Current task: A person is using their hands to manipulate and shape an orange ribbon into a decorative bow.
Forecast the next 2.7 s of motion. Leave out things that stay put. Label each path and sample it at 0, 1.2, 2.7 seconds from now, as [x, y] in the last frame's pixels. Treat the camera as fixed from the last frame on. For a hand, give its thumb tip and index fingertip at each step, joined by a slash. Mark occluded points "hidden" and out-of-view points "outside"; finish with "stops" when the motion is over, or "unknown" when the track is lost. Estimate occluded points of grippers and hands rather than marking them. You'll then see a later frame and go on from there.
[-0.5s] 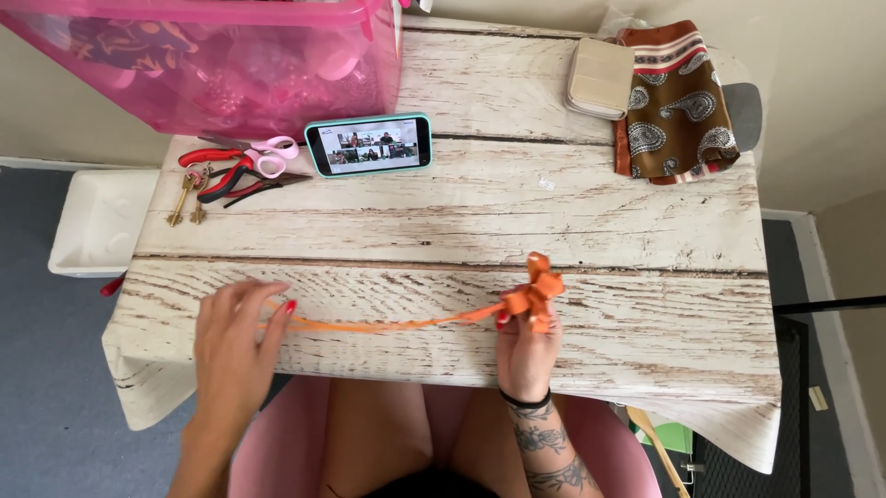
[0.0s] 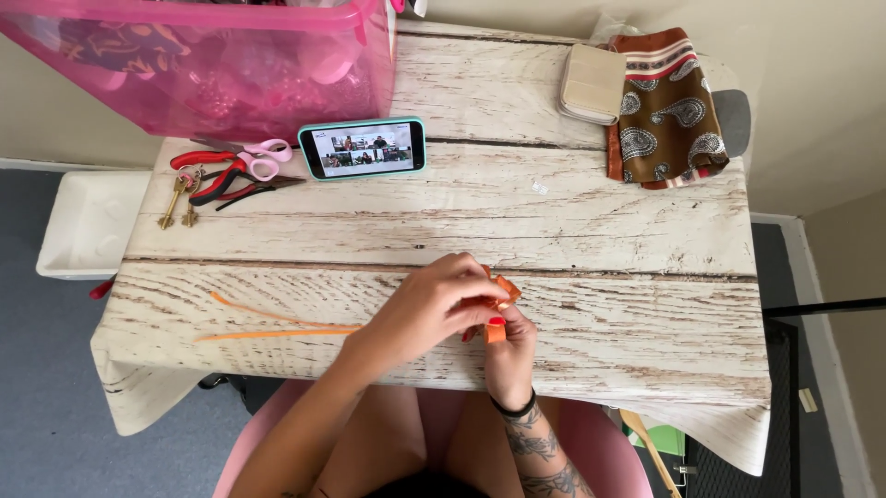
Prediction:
orange ribbon bow: [498, 303] [605, 364] [491, 304]
left hand: [497, 311]/[501, 305] [516, 362]/[509, 319] [399, 297]/[404, 276]
right hand: [475, 310]/[468, 313] [476, 318]/[465, 310] [494, 308]/[485, 298]

